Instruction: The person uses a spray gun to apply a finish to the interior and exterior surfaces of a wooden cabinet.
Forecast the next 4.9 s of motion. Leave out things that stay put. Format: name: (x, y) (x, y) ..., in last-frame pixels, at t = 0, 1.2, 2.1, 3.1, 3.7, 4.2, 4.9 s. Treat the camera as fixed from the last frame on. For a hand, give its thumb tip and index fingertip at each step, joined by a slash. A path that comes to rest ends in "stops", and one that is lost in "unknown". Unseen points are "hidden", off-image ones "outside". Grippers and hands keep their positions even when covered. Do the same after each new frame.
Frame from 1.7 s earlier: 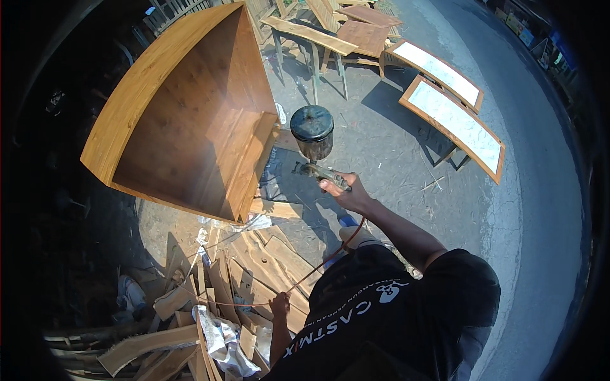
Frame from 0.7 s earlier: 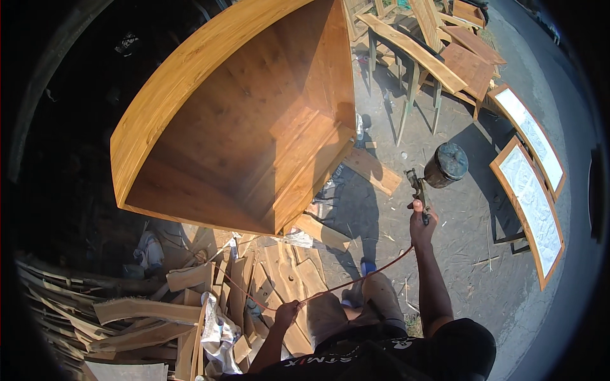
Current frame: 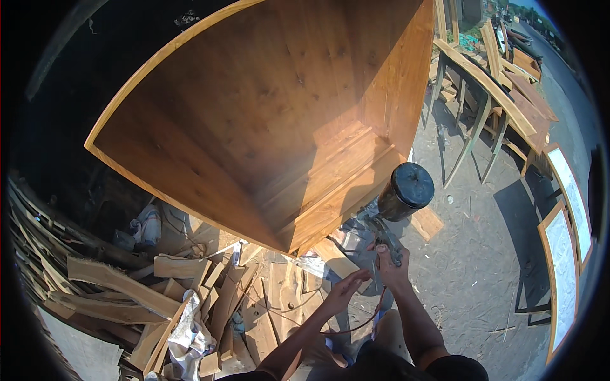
metal spray gun with dark cup: (384, 230) (241, 180) (194, 169) (380, 43) (439, 9) (451, 91) (348, 363)
round dark cup lid: (414, 184) (262, 118) hidden hidden hidden (475, 41) (389, 294)
thin red air hose: (357, 328) (287, 277) (281, 215) (339, 193) (374, 175) (408, 229) outside
left hand: (359, 284)/(365, 274) (264, 216)/(271, 207) (280, 280)/(284, 285) (317, 264)/(321, 268) (334, 258)/(335, 252) (347, 256)/(345, 236) (388, 359)/(384, 300)
right hand: (378, 243)/(372, 242) (230, 228)/(234, 206) (183, 194)/(212, 177) (358, 54)/(358, 63) (427, 10)/(425, 26) (444, 102)/(438, 113) (334, 373)/(340, 360)

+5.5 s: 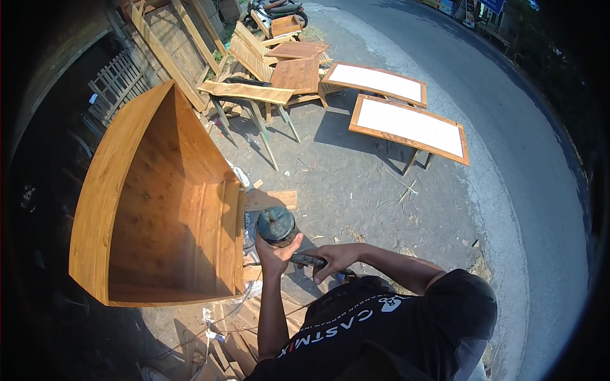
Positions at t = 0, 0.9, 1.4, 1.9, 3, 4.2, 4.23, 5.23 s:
metal spray gun with dark cup: (298, 258) (337, 261) (343, 256) (306, 254) (321, 269) (306, 296) (303, 298) outside
round dark cup lid: (275, 222) (325, 227) (329, 216) (274, 215) (297, 205) (273, 282) (270, 284) outside
thin red air hose: (294, 308) (275, 314) (279, 314) (304, 295) (282, 308) (270, 328) (268, 330) outside
left hand: (301, 236)/(280, 221) (339, 244)/(303, 218) (343, 236)/(306, 212) (299, 229)/(259, 216) (320, 250)/(282, 231) (300, 279)/(271, 271) (297, 282)/(269, 274) outside
right hand: (313, 278)/(304, 267) (320, 253)/(312, 244) (328, 248)/(323, 244) (325, 274)/(310, 259) (306, 221)/(280, 186) (291, 291)/(261, 284) (289, 294)/(258, 288) outside

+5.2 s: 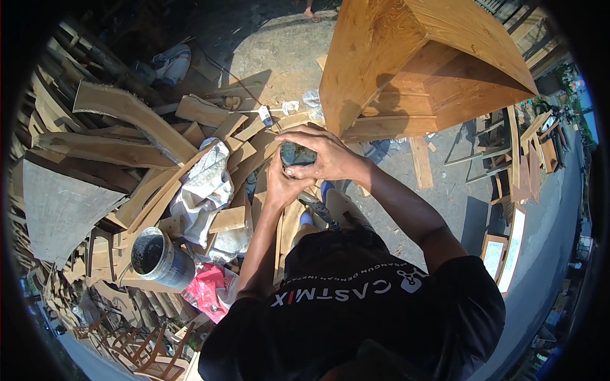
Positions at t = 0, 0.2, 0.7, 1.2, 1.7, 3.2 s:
metal spray gun with dark cup: (307, 199) (289, 182) (262, 68) (277, 13) outside outside
round dark cup lid: (297, 152) (272, 134) (245, 41) outside outside outside
thin red air hose: (238, 81) (231, 70) (241, 18) (297, 33) outside outside
left hand: (313, 177)/(296, 146) (291, 158)/(272, 135) (264, 50)/(250, 42) (286, 2)/outside outside outside
right hand: (292, 174)/(281, 139) (273, 152)/(266, 110) (296, 94)/(297, 79) (308, 50)/(315, 50) (288, 0)/(296, 5) outside

